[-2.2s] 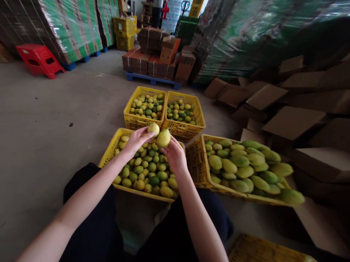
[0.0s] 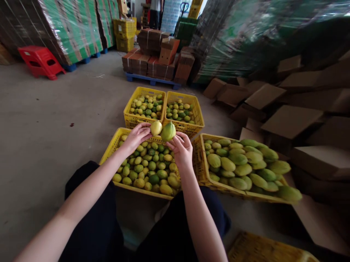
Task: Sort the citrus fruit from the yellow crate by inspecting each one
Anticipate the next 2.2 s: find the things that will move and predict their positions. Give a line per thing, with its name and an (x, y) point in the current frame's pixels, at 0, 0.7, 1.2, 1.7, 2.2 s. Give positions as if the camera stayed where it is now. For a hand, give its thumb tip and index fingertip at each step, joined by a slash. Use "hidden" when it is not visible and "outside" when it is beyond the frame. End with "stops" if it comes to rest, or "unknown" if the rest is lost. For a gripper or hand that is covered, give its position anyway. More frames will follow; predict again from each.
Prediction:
small yellow lemon: (156, 128) (154, 133) (144, 131) (144, 132) (148, 127)
pointed yellow-green lemon: (168, 131) (167, 135) (170, 138) stops
left hand: (152, 129)/(151, 126) (154, 130)/(156, 133) (143, 124)/(151, 129) (147, 126)/(146, 129) (147, 126)/(146, 126)
right hand: (173, 137)/(176, 134) (172, 136)/(170, 135) (174, 136)/(167, 135) stops

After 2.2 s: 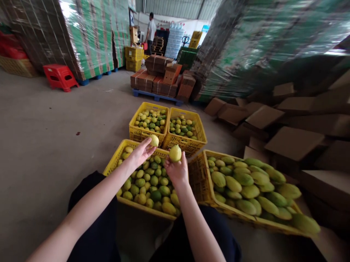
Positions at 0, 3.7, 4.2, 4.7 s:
left hand: (153, 139)/(152, 139) (126, 174)/(126, 167) (143, 166)/(145, 162) (151, 167)/(149, 164)
right hand: (181, 149)/(172, 152) (159, 229)/(155, 220) (159, 171)/(160, 160) (192, 158)/(189, 157)

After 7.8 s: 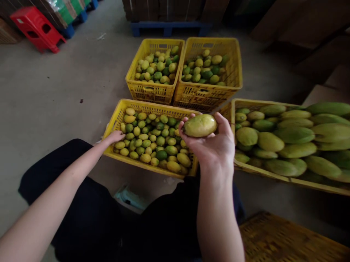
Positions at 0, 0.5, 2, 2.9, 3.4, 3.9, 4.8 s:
large yellow-green lemon: (200, 125) (188, 115) (155, 122) (153, 128) (150, 122) (142, 121) (123, 119)
oval yellow lemon: (130, 136) (130, 135) (139, 113) (134, 116) (140, 129) (131, 130) (144, 121)
left hand: (126, 136)/(123, 138) (130, 141)/(131, 133) (140, 123)/(142, 104) (128, 105)/(133, 103) (132, 117)/(143, 111) unknown
right hand: (215, 111)/(204, 113) (195, 110)/(192, 107) (144, 128)/(147, 114) (150, 111)/(150, 117) (150, 112)/(153, 111) (127, 135)/(125, 119) (141, 126)/(137, 113)

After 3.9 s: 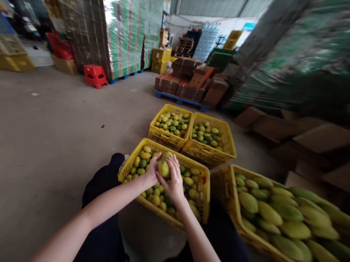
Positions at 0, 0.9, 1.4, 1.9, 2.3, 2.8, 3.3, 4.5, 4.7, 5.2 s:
large yellow-green lemon: (171, 164) (165, 160) (156, 147) (157, 150) (157, 153) (138, 163) (150, 161) (148, 171) (165, 168) (179, 164)
oval yellow lemon: (164, 169) (176, 165) (183, 160) (188, 165) (174, 170) (175, 167) (178, 168) (155, 164) (154, 165) (162, 162)
right hand: (159, 172)/(165, 160) (174, 169)/(176, 159) (181, 163)/(185, 156) (193, 162)/(182, 159) (176, 162)/(173, 164) (179, 161)/(175, 161) (183, 162)/(178, 163) (141, 178)/(150, 161) (160, 172)/(164, 160) (170, 167)/(179, 156)

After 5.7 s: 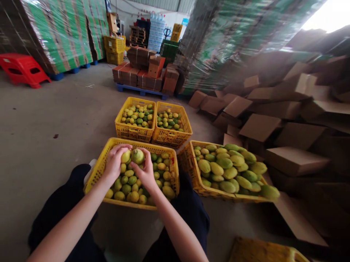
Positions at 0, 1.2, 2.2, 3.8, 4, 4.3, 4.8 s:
large yellow-green lemon: (138, 156) (155, 159) (177, 158) hidden hidden hidden hidden
oval yellow lemon: (125, 156) (127, 153) (138, 117) hidden hidden hidden hidden
left hand: (127, 149)/(128, 146) (123, 146)/(127, 140) (131, 108)/(135, 112) unknown
right hand: (132, 163)/(139, 150) (160, 151)/(154, 146) (180, 152)/(178, 147) (171, 157)/(171, 154) (169, 154)/(169, 152) (184, 157)/(186, 155) (179, 153)/(181, 152)

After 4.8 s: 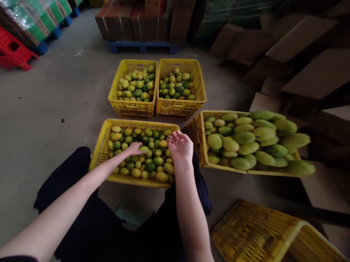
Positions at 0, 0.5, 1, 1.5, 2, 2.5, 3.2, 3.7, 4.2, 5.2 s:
elongated pale green lemon: (144, 150) (156, 141) (195, 138) (176, 135) (151, 158) (141, 137) (143, 143) (139, 146) (136, 151) (142, 140)
round light green lemon: hidden hidden hidden hidden (112, 159) (121, 140) (122, 145) (122, 145) (124, 145) (128, 139)
left hand: (148, 153)/(142, 149) (144, 121)/(147, 124) (159, 151)/(160, 146) (141, 160)/(137, 164) (110, 158)/(116, 153) (126, 146)/(122, 132) (127, 153)/(121, 140) (127, 153)/(124, 137) (118, 139)/(128, 140) (122, 144)/(125, 132)
right hand: (177, 134)/(178, 133) (162, 129)/(152, 131) (201, 134)/(195, 130) (180, 129)/(179, 125) (154, 153)/(146, 149) (135, 143)/(142, 128) (136, 150)/(142, 136) (134, 153)/(138, 139) (132, 154)/(139, 136) (143, 146)/(146, 137)

